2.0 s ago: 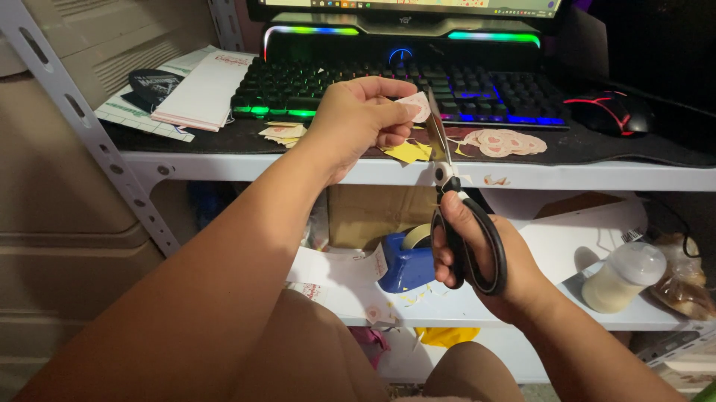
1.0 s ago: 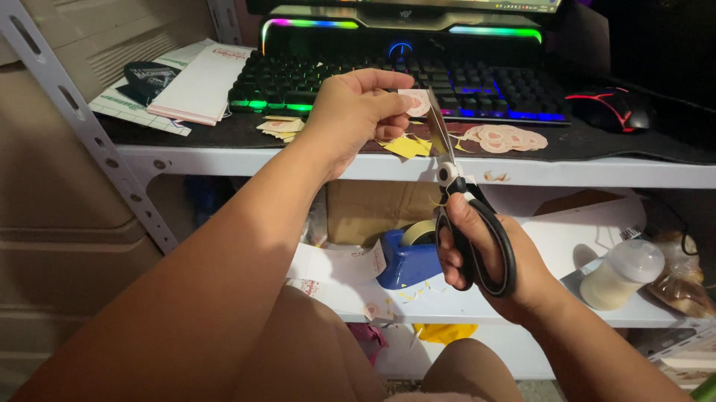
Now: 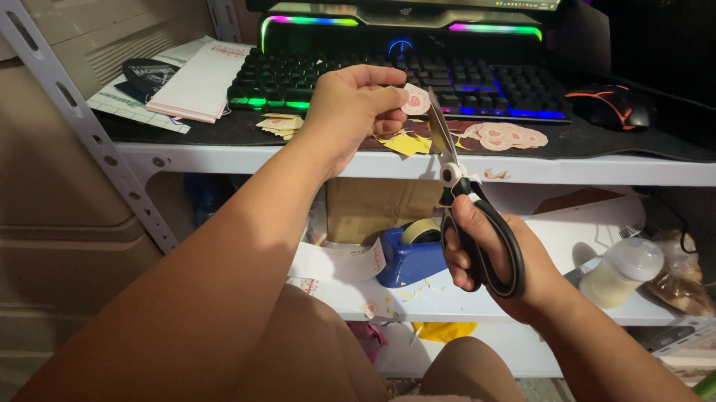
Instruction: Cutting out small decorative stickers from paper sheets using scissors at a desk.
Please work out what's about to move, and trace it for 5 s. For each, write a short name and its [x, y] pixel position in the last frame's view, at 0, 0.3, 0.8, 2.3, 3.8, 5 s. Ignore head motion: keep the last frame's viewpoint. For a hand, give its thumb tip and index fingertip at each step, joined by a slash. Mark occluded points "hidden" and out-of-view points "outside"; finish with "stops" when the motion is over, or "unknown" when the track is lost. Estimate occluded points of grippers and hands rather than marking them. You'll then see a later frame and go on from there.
pink heart sticker: [414, 99] [416, 100] [416, 104] [423, 103] [424, 111] [419, 107]
left hand: [404, 96]/[406, 82] [406, 96]/[408, 88] [403, 98]/[409, 90] [416, 101]/[409, 90] [415, 105]/[420, 101] [420, 103]/[414, 93]
right hand: [458, 198]/[454, 251] [459, 196]/[460, 255] [461, 199]/[456, 253] [465, 201]/[461, 255] [475, 204]/[467, 255] [448, 199]/[450, 254]

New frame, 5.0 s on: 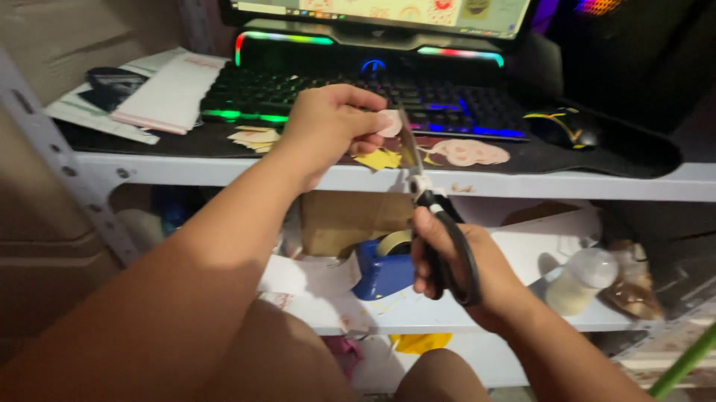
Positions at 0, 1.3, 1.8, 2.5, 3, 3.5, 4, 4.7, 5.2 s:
black-and-white scissors: [426, 201] [429, 204] [431, 207] [435, 212] [435, 215] [472, 203] [509, 211] [428, 212] [430, 194]
pink heart sticker: [388, 123] [390, 126] [391, 128] [389, 130] [387, 132] [394, 104] hidden hidden hidden
pink heart sticker: [377, 161] [377, 161] [377, 161] [377, 161] [377, 161] [377, 161] [375, 163] [373, 125] [391, 104]
left hand: [389, 119]/[384, 110] [389, 121]/[389, 114] [391, 123]/[389, 118] [389, 121]/[390, 116] [389, 123]/[391, 118] [390, 100]/[389, 89] [394, 170]/[385, 152] [369, 119]/[371, 122] [391, 100]/[386, 103]
right hand: [416, 211]/[418, 265] [432, 212]/[423, 266] [433, 215]/[424, 267] [437, 219]/[436, 271] [434, 222]/[438, 271] [484, 193]/[460, 255] [510, 206]/[509, 243] [420, 218]/[414, 272] [433, 200]/[420, 237]

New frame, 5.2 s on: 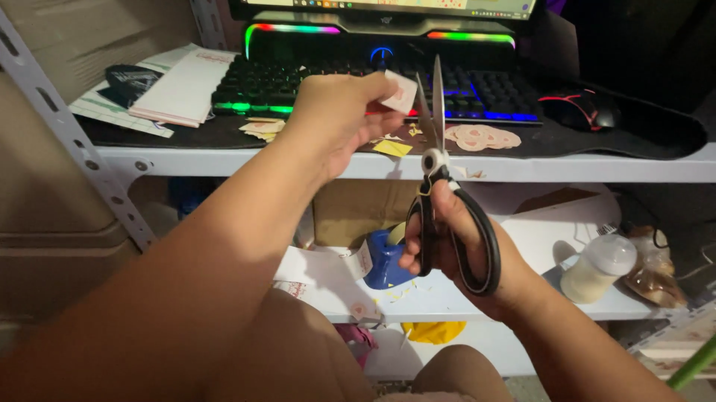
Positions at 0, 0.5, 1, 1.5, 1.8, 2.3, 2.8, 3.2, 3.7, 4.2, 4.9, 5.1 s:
black-and-white scissors: [439, 181] [445, 173] [448, 168] [448, 166] [451, 165] [454, 167] [452, 169] [451, 172] stops
pink heart sticker: [398, 93] [417, 96] [422, 96] [423, 93] [423, 92] [420, 91] [413, 90] [410, 90] [407, 90] [402, 85] [407, 79] [406, 80]
left hand: [398, 88]/[393, 91] [418, 93]/[401, 101] [422, 92]/[409, 96] [421, 90]/[413, 94] [424, 88]/[417, 93] [422, 85]/[414, 92] [416, 82]/[413, 89] [413, 79]/[409, 87] [411, 79]/[406, 88] [407, 73]/[401, 81] [410, 84]/[402, 99] [407, 84]/[399, 98]
right hand: [442, 187]/[429, 224] [458, 179]/[423, 243] [462, 174]/[425, 238] [467, 169]/[424, 240] [472, 164]/[432, 240] [479, 168]/[438, 239] [474, 172]/[442, 241] stops

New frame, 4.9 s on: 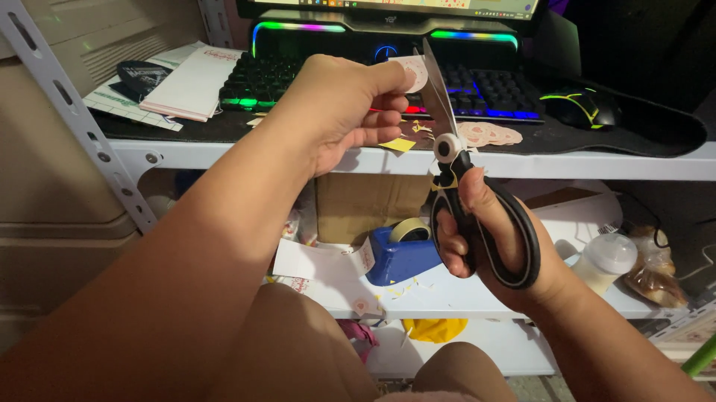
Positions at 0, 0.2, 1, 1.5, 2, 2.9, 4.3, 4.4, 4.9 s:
black-and-white scissors: [454, 168] [453, 168] [454, 170] [456, 173] [457, 178] [457, 189] [454, 200] stops
pink heart sticker: [412, 74] [411, 74] [408, 78] [409, 80] [410, 84] [410, 104] [400, 112] stops
left hand: [415, 78]/[408, 93] [413, 78]/[405, 92] [408, 83]/[405, 97] [409, 82]/[404, 99] [410, 87]/[403, 101] [411, 104]/[404, 119] [400, 112]/[394, 121] [399, 113]/[394, 121] [394, 108]/[392, 116]
right hand: [475, 165]/[450, 235] [474, 167]/[448, 235] [470, 173]/[455, 238] [471, 174]/[460, 240] [473, 183]/[462, 247] [470, 196]/[459, 256] [467, 205]/[471, 271] [468, 206]/[472, 273] [470, 210]/[473, 272]

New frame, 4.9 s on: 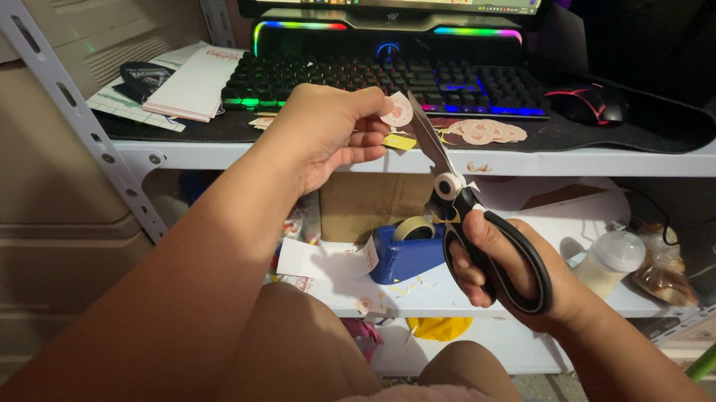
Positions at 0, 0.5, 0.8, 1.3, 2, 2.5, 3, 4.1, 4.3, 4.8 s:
black-and-white scissors: [458, 203] [460, 209] [457, 211] [455, 214] [454, 215] [456, 216] [457, 218] [454, 218] [447, 213] [449, 210]
pink heart sticker: [397, 109] [395, 113] [398, 124] [388, 123] [390, 129] [384, 130] [379, 126] [381, 119] [397, 114] [397, 116]
left hand: [394, 108]/[392, 116] [390, 108]/[385, 117] [390, 121]/[388, 125] [387, 111]/[380, 118] [389, 115]/[381, 121] [388, 111]/[380, 117] [385, 101]/[378, 114] [389, 119]/[387, 128] [403, 111]/[405, 116] [404, 115]/[411, 121]
right hand: [472, 211]/[475, 274] [468, 219]/[481, 286] [470, 219]/[466, 280] [466, 226]/[479, 292] [464, 226]/[470, 286] [467, 229]/[478, 288] [462, 232]/[477, 292] [471, 229]/[468, 301] [460, 227]/[447, 290] [463, 221]/[446, 289]

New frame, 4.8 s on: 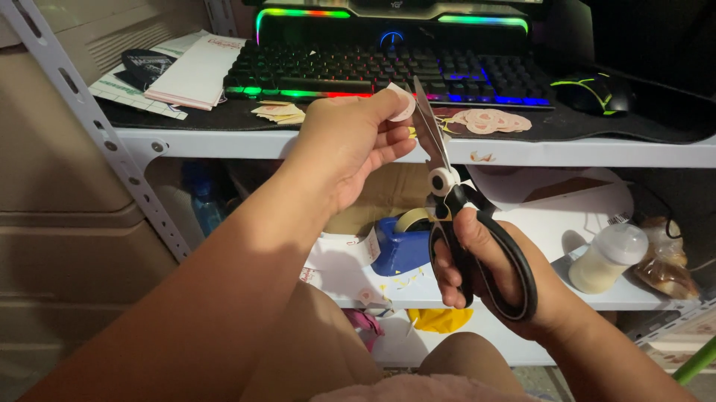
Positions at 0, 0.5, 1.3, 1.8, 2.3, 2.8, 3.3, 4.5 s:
black-and-white scissors: [453, 198] [451, 199] [448, 202] [457, 205] [457, 207] [456, 205] [458, 207] [454, 221]
pink heart sticker: [402, 103] [403, 104] [399, 106] [401, 114] [397, 119] [397, 119] [395, 119] [370, 106]
left hand: [408, 102]/[415, 108] [409, 106]/[412, 117] [405, 107]/[408, 117] [401, 109]/[397, 121] [398, 112]/[398, 124] [399, 113]/[399, 126] [398, 112]/[393, 123] [371, 98]/[372, 112]
right hand: [466, 208]/[449, 276] [457, 213]/[445, 271] [455, 215]/[447, 275] [480, 214]/[459, 286] [486, 219]/[463, 291] [480, 218]/[465, 288] [479, 218]/[470, 284] [450, 242]/[473, 298]

